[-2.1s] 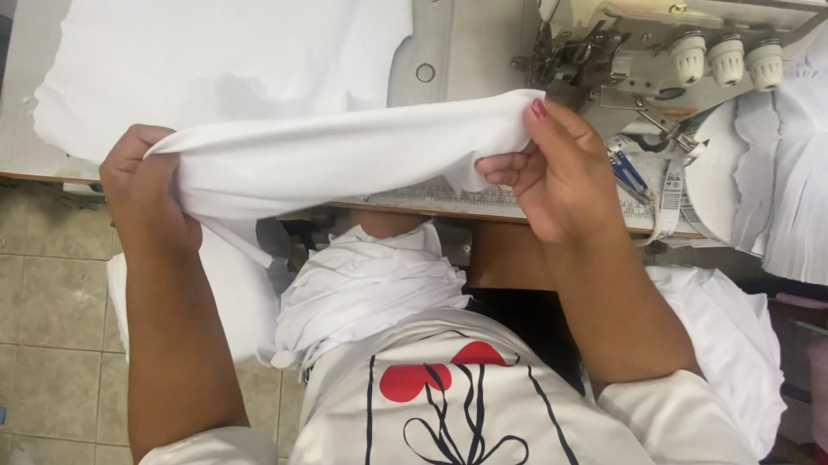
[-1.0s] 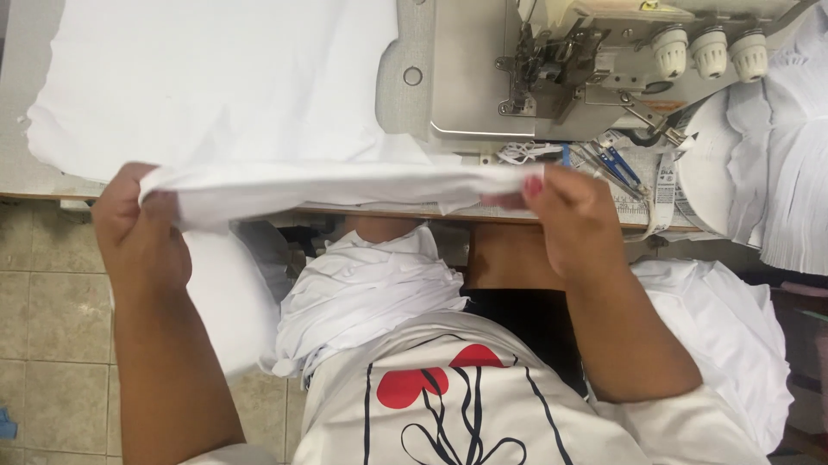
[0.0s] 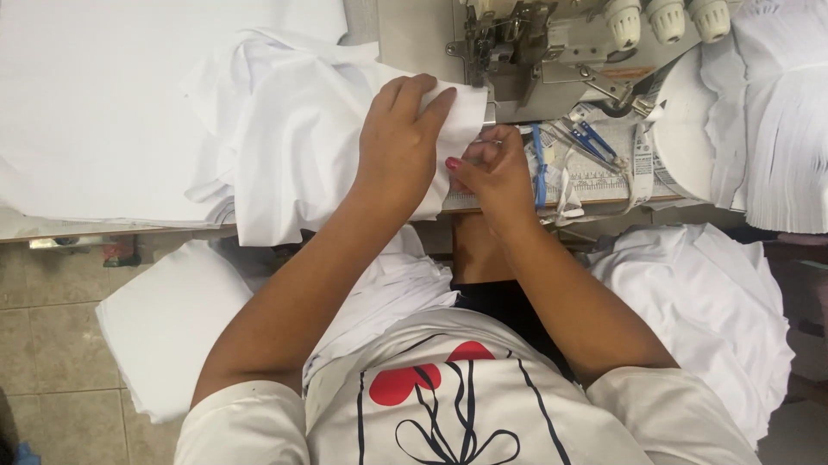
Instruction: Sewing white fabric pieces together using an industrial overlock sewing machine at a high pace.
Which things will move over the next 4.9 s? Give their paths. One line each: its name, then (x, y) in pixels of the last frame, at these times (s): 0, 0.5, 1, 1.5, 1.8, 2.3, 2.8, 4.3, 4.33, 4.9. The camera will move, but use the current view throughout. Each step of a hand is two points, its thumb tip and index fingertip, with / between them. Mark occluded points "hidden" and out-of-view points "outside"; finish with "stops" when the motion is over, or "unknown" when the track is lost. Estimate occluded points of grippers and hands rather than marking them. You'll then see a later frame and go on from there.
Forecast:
white fabric panel: (323, 136) (306, 140) (332, 148) stops
white fabric panel: hidden hidden hidden hidden hidden hidden (137, 329) (129, 329) (119, 333) (143, 324)
left hand: (423, 120)/(444, 93) (435, 132)/(430, 92) (211, 315)/(204, 319) (241, 309)/(238, 298) (183, 351)/(152, 411) (161, 362)/(125, 393) (165, 389)/(194, 371) (196, 378)/(199, 384) (182, 374)/(187, 382) (190, 352)/(194, 333)
right hand: (451, 160)/(480, 143) (459, 160)/(460, 166) (441, 169)/(440, 168) (435, 181)/(434, 182) (436, 180)/(433, 179) (431, 176)/(432, 176) (432, 175)/(432, 175) (453, 179)/(448, 182) (454, 184)/(450, 187) (223, 345)/(218, 316)

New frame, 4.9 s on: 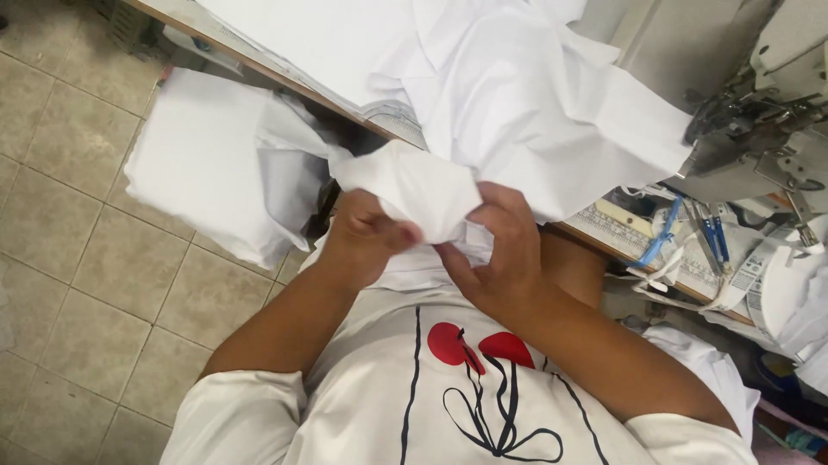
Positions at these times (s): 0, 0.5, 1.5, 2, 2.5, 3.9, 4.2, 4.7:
white fabric panel: (543, 110) (543, 110) (543, 110) (543, 110) (543, 110) (543, 110) (543, 110) (534, 81)
white fabric panel: (388, 181) (472, 232) (580, 195) (579, 208) (601, 211) (569, 124) stops
left hand: (417, 229)/(419, 214) (445, 198)/(440, 176) (670, 96)/(742, 65) (668, 157)/(668, 170) (728, 148)/(718, 152) (709, 140)/(724, 140) (715, 158)/(732, 141) (710, 174)/(736, 159)
right hand: (437, 239)/(468, 214) (518, 232)/(495, 242) (667, 200)/(683, 174) (689, 188)/(653, 182) (644, 214)/(635, 216) (659, 215)/(658, 216) (682, 214)/(688, 212) (675, 216)/(673, 213)

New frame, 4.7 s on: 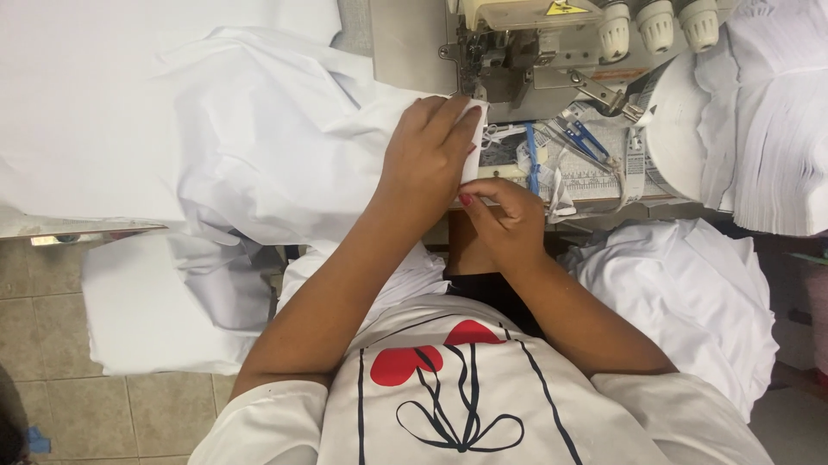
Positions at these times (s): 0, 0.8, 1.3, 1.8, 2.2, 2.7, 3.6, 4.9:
white fabric panel: (304, 123) (302, 116) (280, 121) (270, 120) (308, 123) (307, 128) (307, 140) (310, 137)
white fabric panel: (310, 168) (308, 161) (285, 159) (268, 158) (306, 160) (304, 159) (286, 174) (296, 177)
left hand: (471, 132)/(477, 109) (442, 117)/(449, 114) (435, 45)/(431, 42) unknown
right hand: (464, 188)/(461, 186) (472, 177)/(465, 175) (472, 146)/(480, 144) (443, 171)/(443, 174) (451, 171)/(453, 178) (452, 173)/(449, 174) (446, 180)/(444, 182) (441, 174)/(437, 174)

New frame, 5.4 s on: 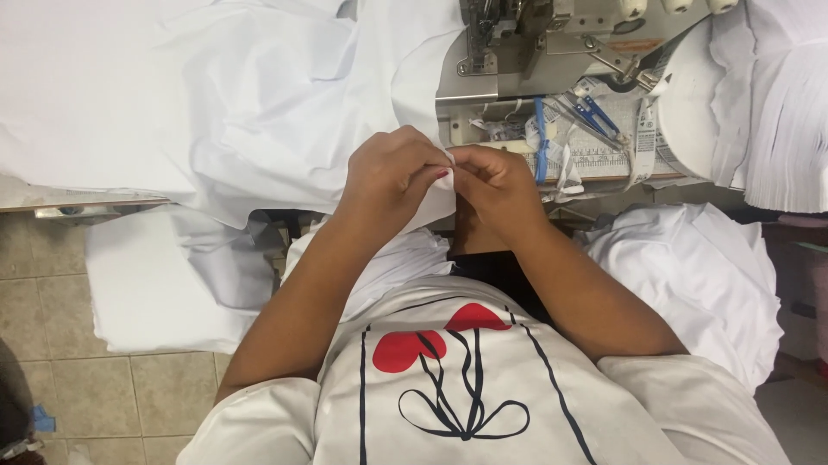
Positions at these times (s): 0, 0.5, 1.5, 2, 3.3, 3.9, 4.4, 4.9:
white fabric panel: (310, 103) (293, 103) (294, 93) (311, 85) (331, 83) (335, 84) (329, 85) (312, 85)
white fabric panel: (304, 136) (293, 142) (292, 127) (314, 119) (328, 117) (332, 117) (327, 119) (310, 112)
left hand: (445, 165)/(450, 162) (430, 136)/(429, 140) (456, 54)/(454, 44) (473, 124)/(474, 65) (470, 117)/(476, 120) (487, 135)/(488, 136) (496, 141)/(501, 116) (465, 120)/(475, 110)
right hand: (449, 166)/(436, 156) (454, 174)/(436, 148) (468, 148)/(479, 108) (471, 158)/(470, 158) (485, 139)/(474, 125) (489, 142)/(480, 143) (493, 138)/(486, 135) (496, 114)/(484, 115)

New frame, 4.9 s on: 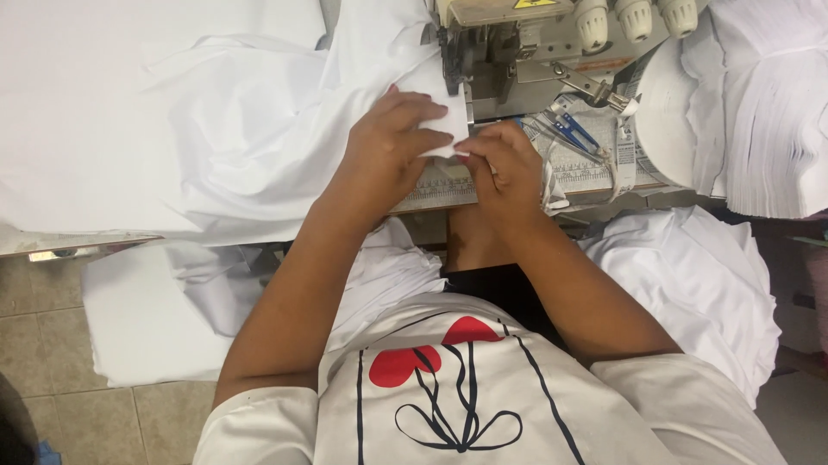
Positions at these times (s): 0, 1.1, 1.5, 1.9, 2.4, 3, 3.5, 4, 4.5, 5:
white fabric panel: (285, 129) (280, 121) (328, 204) (315, 314) (344, 297) hidden hidden hidden hidden hidden
white fabric panel: (285, 155) (279, 141) (322, 211) (322, 317) (344, 301) hidden hidden hidden hidden hidden
white fabric panel: hidden hidden hidden (120, 159) (123, 161) (122, 167) (74, 169) (92, 184) (166, 181) (245, 122)
left hand: (440, 151)/(448, 142) (429, 103)/(447, 108) (424, 295)/(426, 222) (214, 316)/(204, 296) (309, 215)/(285, 212) (259, 177)/(277, 189) (147, 171)/(169, 150) (238, 230)/(262, 243) (252, 193)/(256, 150) (336, 92)/(354, 45)
right hand: (470, 145)/(457, 147) (476, 160)/(468, 154) (443, 269)/(434, 252) (480, 356)/(462, 333) (407, 293)/(397, 272) (329, 225)/(322, 211) (279, 185)/(278, 141) (305, 151)/(259, 177) (372, 229)/(360, 183) (427, 162)/(437, 142)

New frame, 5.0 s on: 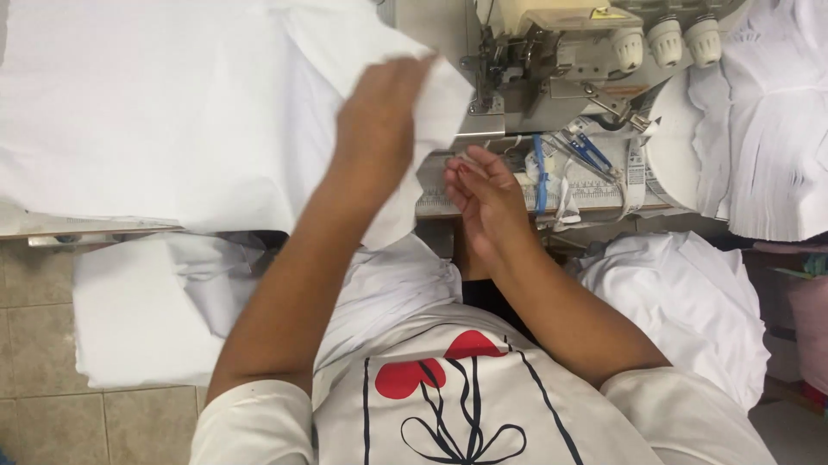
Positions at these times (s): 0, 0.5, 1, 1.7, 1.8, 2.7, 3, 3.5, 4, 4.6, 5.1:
white fabric panel: (304, 110) (323, 114) (321, 128) (321, 130) (316, 129) (293, 174) stops
white fabric panel: hidden hidden hidden hidden hidden (141, 291) (131, 324) (122, 312) (117, 374) (90, 361) (343, 222)
left hand: (386, 91)/(411, 47) (432, 145)/(463, 101) (481, 125)/(491, 117) (452, 125)/(474, 97) (454, 122)/(474, 94) (218, 318)/(198, 318) (237, 311)/(233, 303) (190, 278)/(183, 278) (157, 360)/(152, 367) outside (410, 166)/(400, 88)
right hand: (461, 167)/(471, 148) (450, 157)/(448, 145) (485, 152)/(512, 117) (473, 180)/(471, 173) (473, 177)/(472, 170) (489, 246)/(492, 248) (445, 250)/(444, 251) (439, 248)/(441, 248) (262, 335)/(241, 296) (380, 342)/(385, 330) (455, 155)/(433, 143)

